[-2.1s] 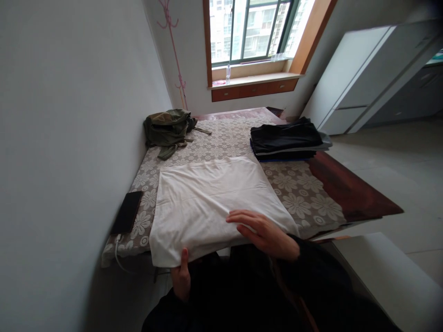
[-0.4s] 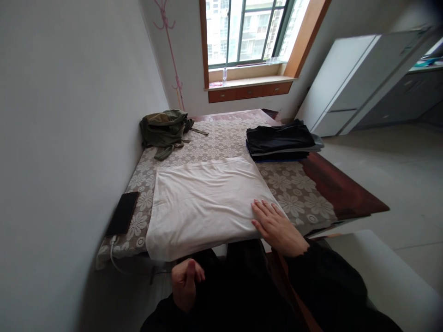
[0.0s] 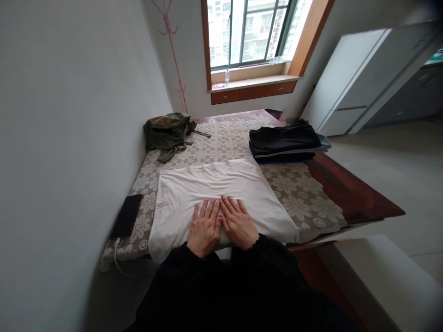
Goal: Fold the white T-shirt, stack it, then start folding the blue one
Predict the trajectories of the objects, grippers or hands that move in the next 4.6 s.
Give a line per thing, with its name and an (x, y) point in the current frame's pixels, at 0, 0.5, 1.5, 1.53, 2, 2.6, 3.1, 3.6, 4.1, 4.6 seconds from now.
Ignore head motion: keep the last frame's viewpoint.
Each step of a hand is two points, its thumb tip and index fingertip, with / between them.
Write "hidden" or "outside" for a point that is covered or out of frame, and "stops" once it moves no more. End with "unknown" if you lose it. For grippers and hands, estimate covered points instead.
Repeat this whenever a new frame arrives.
left hand: (219, 219)/(220, 202) (210, 214)/(205, 197) (187, 224)/(183, 206) (185, 224)/(180, 207) (212, 220)/(216, 204) (212, 189)/(212, 178) (211, 183)/(211, 173) (211, 184)/(211, 176) (212, 181)/(212, 171) (215, 181)/(213, 170)
right hand: (222, 217)/(216, 199) (233, 208)/(231, 190) (248, 211)/(249, 191) (251, 210)/(253, 190) (222, 219)/(215, 202) (214, 189)/(211, 178) (213, 183)/(210, 174) (213, 183)/(210, 176) (212, 166)/(209, 162) (211, 161)/(209, 161)

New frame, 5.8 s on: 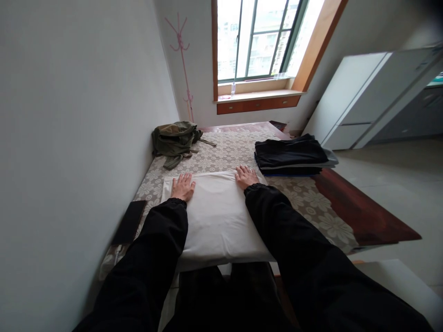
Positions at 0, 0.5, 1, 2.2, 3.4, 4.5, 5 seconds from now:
left hand: (195, 182)/(193, 174) (185, 183)/(181, 175) (183, 184)/(181, 175) (188, 208)/(190, 194) (225, 262)/(226, 224) (154, 259)/(162, 236) (161, 270)/(156, 266)
right hand: (236, 174)/(237, 167) (239, 172)/(242, 164) (236, 177)/(235, 169) (236, 173)/(238, 166) (231, 262)/(224, 223) (310, 246)/(294, 226) (303, 261)/(298, 260)

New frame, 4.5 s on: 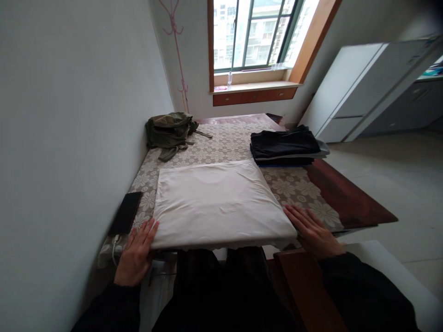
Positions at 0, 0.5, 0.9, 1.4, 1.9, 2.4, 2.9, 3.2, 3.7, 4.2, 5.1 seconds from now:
white T-shirt: (215, 201) (215, 202) (215, 205) (216, 213) (214, 191) (212, 182) (212, 181) (212, 182) (211, 184) (217, 214) (219, 214)
left hand: (152, 247)/(159, 225) (158, 257)/(154, 254) (162, 254)/(163, 260) (134, 263)/(138, 288) (146, 185)/(148, 192) (165, 167)/(170, 167) (171, 174)/(169, 175) (165, 201)/(159, 203) (159, 206)/(158, 208) (150, 244)/(150, 246) (164, 194)/(163, 194)
right hand: (300, 231)/(286, 212) (293, 243)/(288, 244) (294, 243)/(291, 250) (311, 241)/(313, 256) (279, 167)/(277, 176) (254, 156)/(252, 161) (251, 166)/(252, 171) (262, 191)/(269, 190) (267, 191)/(268, 193) (285, 229)/(288, 233) (269, 187)/(270, 187)

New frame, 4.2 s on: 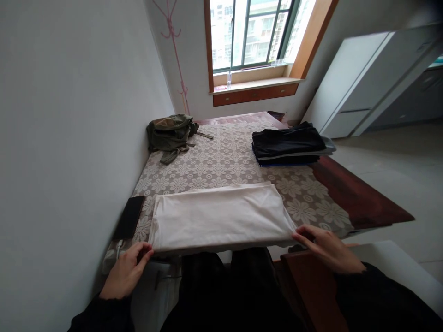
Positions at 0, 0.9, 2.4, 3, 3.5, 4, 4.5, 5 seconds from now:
left hand: (152, 250)/(153, 251) (166, 198)/(165, 197) (158, 196)/(157, 196) (163, 208)/(154, 200) (157, 238)/(152, 223) (163, 246)/(153, 226) (162, 243)/(150, 236) (157, 241)/(146, 239)
right hand: (291, 231)/(294, 236) (273, 188)/(274, 188) (268, 179)/(267, 180) (268, 191)/(269, 180) (285, 225)/(277, 206) (284, 231)/(277, 214) (285, 226)/(283, 215) (283, 224)/(283, 214)

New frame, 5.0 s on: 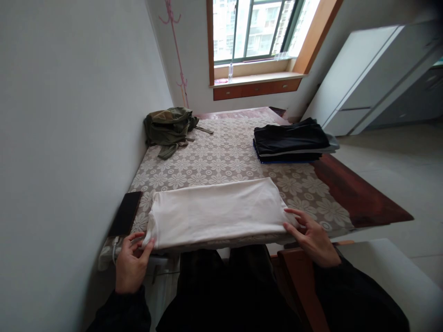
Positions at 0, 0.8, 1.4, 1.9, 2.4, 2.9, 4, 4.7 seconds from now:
left hand: (156, 238)/(144, 235) (215, 217)/(216, 200) (208, 216)/(208, 199) (189, 216)/(187, 199) (207, 213)/(206, 197) (214, 206)/(213, 190) (215, 204)/(211, 188) (202, 204)/(195, 189)
right hand: (285, 222)/(284, 211) (221, 215)/(217, 200) (228, 213)/(228, 196) (247, 209)/(247, 191) (231, 207)/(230, 192) (219, 205)/(217, 190) (220, 203)/(222, 187) (234, 201)/(236, 184)

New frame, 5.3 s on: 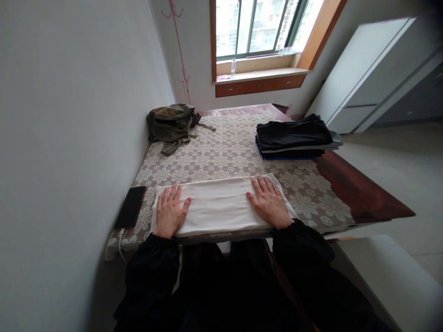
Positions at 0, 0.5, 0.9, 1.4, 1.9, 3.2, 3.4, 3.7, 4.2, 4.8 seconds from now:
left hand: (188, 199)/(181, 186) (181, 200)/(172, 188) (177, 200)/(168, 189) (176, 200)/(167, 188) (175, 203)/(167, 191) (192, 219)/(190, 203) (219, 233)/(220, 213) (225, 245)/(226, 219) (224, 243)/(225, 218) (220, 238)/(223, 215)
right hand: (250, 193)/(253, 178) (260, 193)/(262, 178) (261, 191)/(263, 178) (260, 192)/(264, 178) (260, 192)/(264, 178) (248, 206)/(247, 188) (231, 232)/(225, 212) (232, 243)/(222, 219) (229, 242)/(221, 219) (228, 237)/(219, 216)

